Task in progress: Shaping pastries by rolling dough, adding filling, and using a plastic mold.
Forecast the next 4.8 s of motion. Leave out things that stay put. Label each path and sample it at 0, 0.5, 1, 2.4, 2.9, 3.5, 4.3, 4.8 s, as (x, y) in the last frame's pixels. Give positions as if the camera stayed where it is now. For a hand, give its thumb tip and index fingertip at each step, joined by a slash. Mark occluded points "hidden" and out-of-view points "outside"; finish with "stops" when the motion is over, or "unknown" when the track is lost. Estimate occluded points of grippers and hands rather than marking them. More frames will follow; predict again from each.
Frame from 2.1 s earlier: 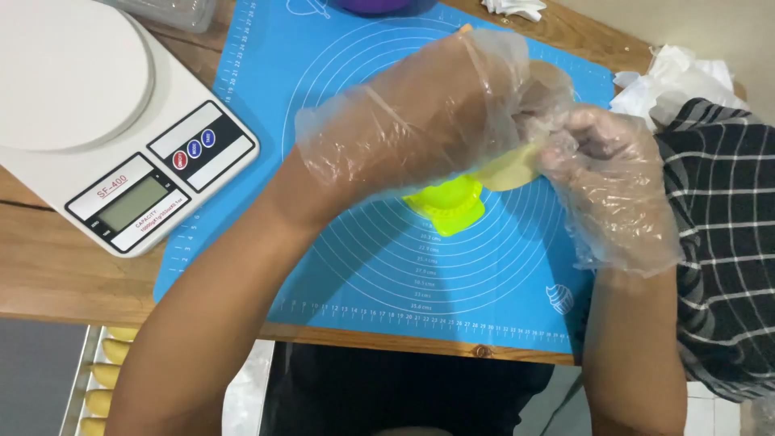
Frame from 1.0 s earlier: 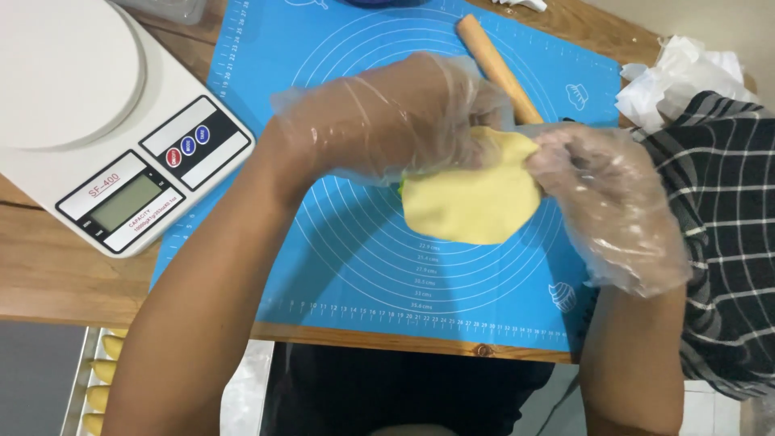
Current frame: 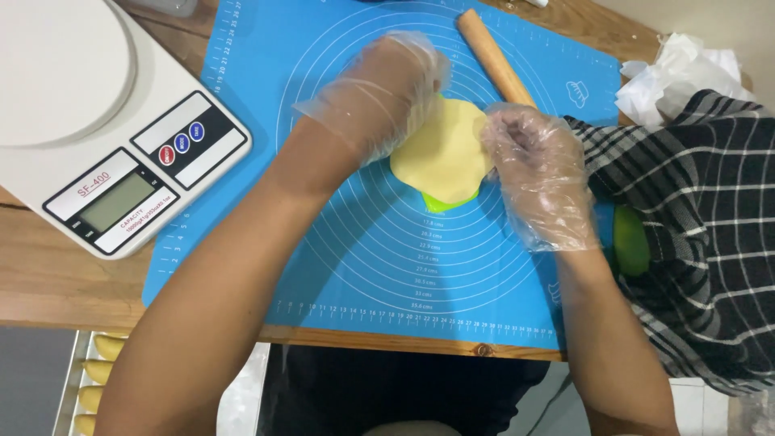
left hand: (394, 127)/(399, 113) (419, 94)/(431, 105) (406, 99)/(422, 106) (462, 113)/(429, 134) (396, 170)/(418, 136) (394, 177)/(438, 129) (399, 179)/(408, 136) (394, 186)/(439, 128)
right hand: (484, 127)/(479, 124) (496, 116)/(489, 130) (477, 161)/(479, 134) (516, 183)/(464, 156) (484, 210)/(459, 174) (424, 224)/(426, 157) (418, 187)/(411, 124) (477, 127)/(438, 110)

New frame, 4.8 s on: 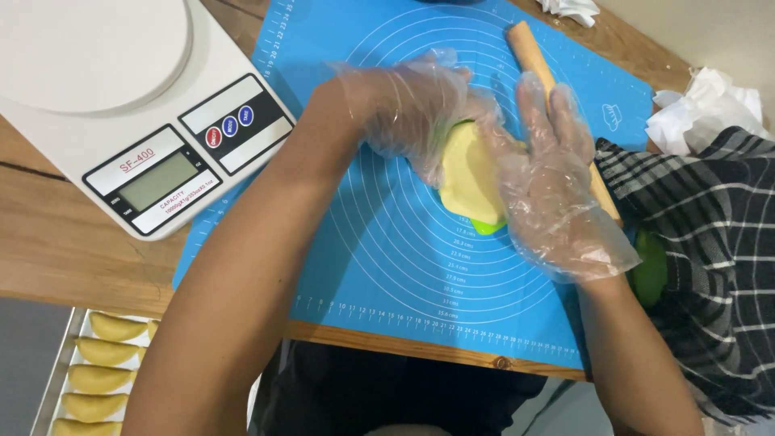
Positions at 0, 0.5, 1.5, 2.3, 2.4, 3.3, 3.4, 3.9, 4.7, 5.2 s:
flat round yellow dough sheet: (472, 172) (478, 172) (484, 182) (487, 184) (487, 193) stops
green plastic pastry mold: (484, 224) (488, 222) (479, 184) (479, 184) (478, 183) (473, 198) stops
left hand: (429, 190)/(481, 137) (427, 190)/(476, 139) (436, 195)/(479, 140) (434, 191)/(471, 143) (434, 190)/(472, 142) (491, 175)/(521, 128) (505, 149)/(524, 107) outside (451, 11)/outside (447, 40)/outside
right hand: (517, 139)/(486, 118) (520, 167)/(516, 130) (531, 218)/(527, 164) (521, 266)/(525, 214) (521, 267)/(531, 214) outside outside outside outside outside

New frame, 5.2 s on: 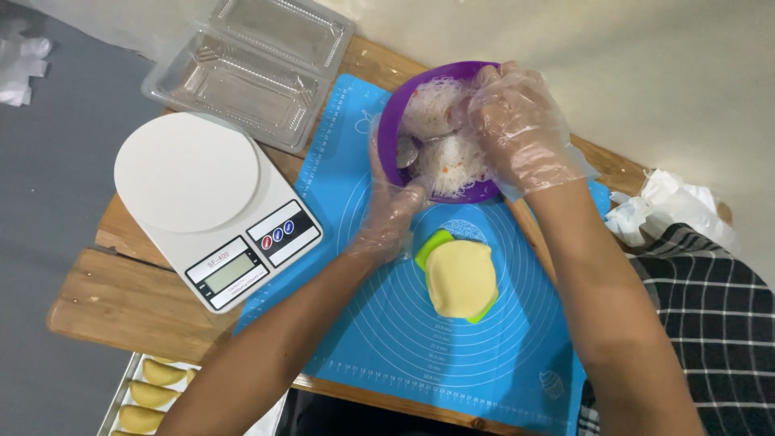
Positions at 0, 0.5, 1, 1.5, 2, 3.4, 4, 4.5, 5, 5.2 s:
metal spoon: (432, 139) (438, 136) (447, 121) (427, 142) (443, 135) (506, 277) (520, 256) (450, 159) (416, 137) (422, 141)
left hand: (430, 180)/(376, 120) (434, 186)/(377, 119) (440, 190)/(379, 111) (444, 195)/(386, 116) (443, 194)/(385, 113) (438, 173)/(364, 121) (435, 174)/(366, 121) (442, 178)/(369, 119) (437, 184)/(375, 115) (429, 188)/(372, 116)
right hand: (491, 131)/(481, 125) (487, 128)/(484, 125) (480, 118)/(501, 136) (452, 146)/(456, 163) (469, 143)/(480, 140) (540, 289)/(548, 309) (597, 277)/(583, 288) (526, 176)/(537, 180) (450, 135)/(468, 149) (455, 143)/(453, 152)

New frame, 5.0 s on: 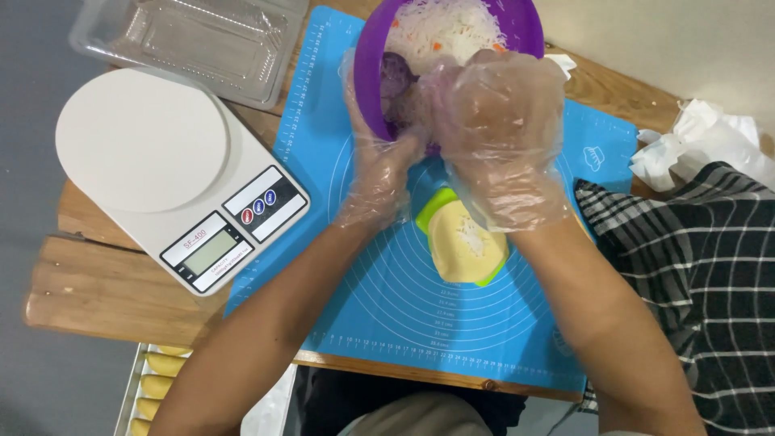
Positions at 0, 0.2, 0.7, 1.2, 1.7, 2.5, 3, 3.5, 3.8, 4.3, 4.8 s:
purple bowl of noodle filling: (448, 67) (447, 68) (442, 64) (442, 66) (435, 78) (427, 63) (422, 59) (416, 69) stops
metal spoon: (402, 78) (408, 82) (447, 71) (471, 87) (508, 230) (404, 68) (395, 58) stops
left hand: (429, 134)/(348, 53) (421, 140)/(346, 55) (426, 130)/(339, 56) (427, 130)/(341, 55) (422, 123)/(337, 64) (417, 118)/(338, 66) (417, 80)/(335, 41) (412, 100)/(343, 83) (458, 136)/(455, 110) (491, 234)/(481, 186) (491, 240)/(490, 179)
right hand: (443, 72)/(465, 88) (448, 82)/(447, 93) (486, 78)/(493, 85) (520, 96)/(522, 111) (563, 240)/(562, 255) (481, 87)/(483, 42) (557, 228)/(560, 186) (517, 238)/(503, 215) (520, 265)/(511, 228) (510, 279)/(503, 240) (505, 280)/(506, 239)

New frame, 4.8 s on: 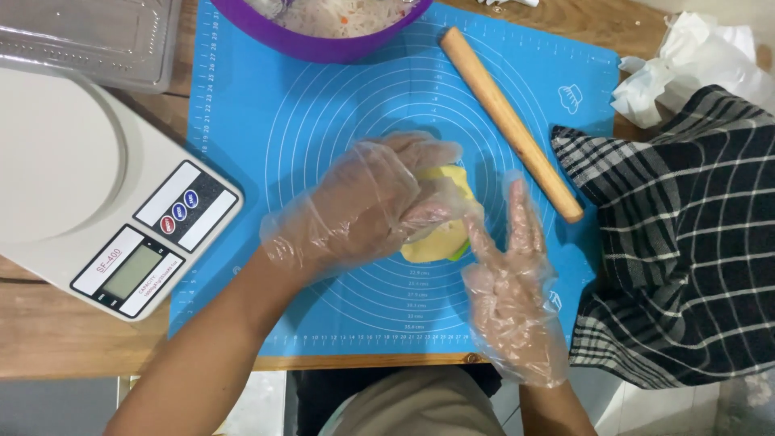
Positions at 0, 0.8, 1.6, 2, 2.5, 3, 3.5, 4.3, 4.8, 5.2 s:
flat round yellow dough sheet: (438, 220) (435, 218) (434, 215) (456, 214) (457, 213) (445, 219) (443, 217) (432, 216) (423, 218) (424, 216)
left hand: (449, 220)/(446, 144) (448, 204)/(431, 189) (449, 212)/(444, 162) (466, 265)/(464, 244) (454, 257)/(463, 226) (451, 224)/(466, 177) (441, 228)/(445, 167) (433, 203)/(426, 200) (430, 176)/(436, 148) (433, 178)/(417, 161)
right hand: (474, 257)/(468, 215) (451, 287)/(465, 222) (449, 289)/(451, 233) (537, 278)/(579, 234) (530, 279)/(572, 243) (511, 278)/(491, 229) (511, 269)/(496, 221) (449, 265)/(441, 208) (438, 214)/(442, 153) (455, 228)/(438, 180)

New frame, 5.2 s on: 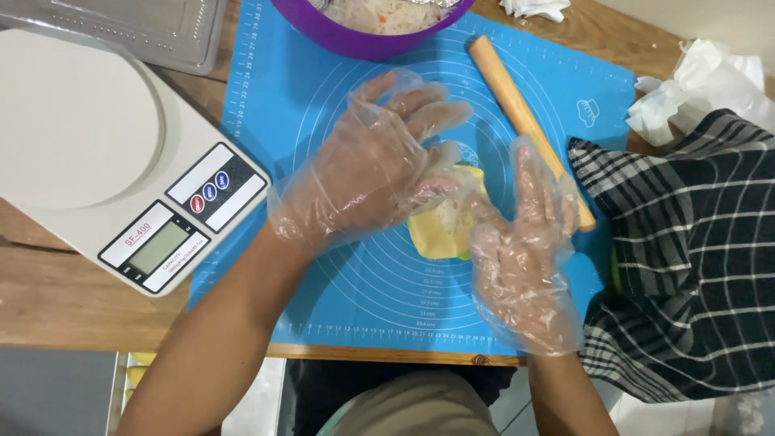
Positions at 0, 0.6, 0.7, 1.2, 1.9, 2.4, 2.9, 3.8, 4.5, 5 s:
flat round yellow dough sheet: (444, 214) (448, 214) (453, 213) (468, 215) (466, 211) (454, 212) (454, 213) (454, 217) (460, 218) (477, 226)
left hand: (460, 176)/(443, 159) (456, 174)/(435, 157) (458, 182)/(436, 157) (467, 252)/(484, 199) (466, 236)/(493, 187) (466, 197)/(442, 178) (471, 201)/(436, 213) (473, 179)/(444, 177) (468, 176)/(467, 170) (474, 153)/(441, 180)
right hand: (478, 225)/(462, 179) (514, 260)/(503, 219) (542, 257)/(554, 210) (573, 277)/(525, 235) (578, 279)/(533, 230) (489, 254)/(469, 219) (497, 249)/(514, 197) (500, 233)/(495, 208) (528, 238)/(530, 218) (547, 255)/(554, 223)

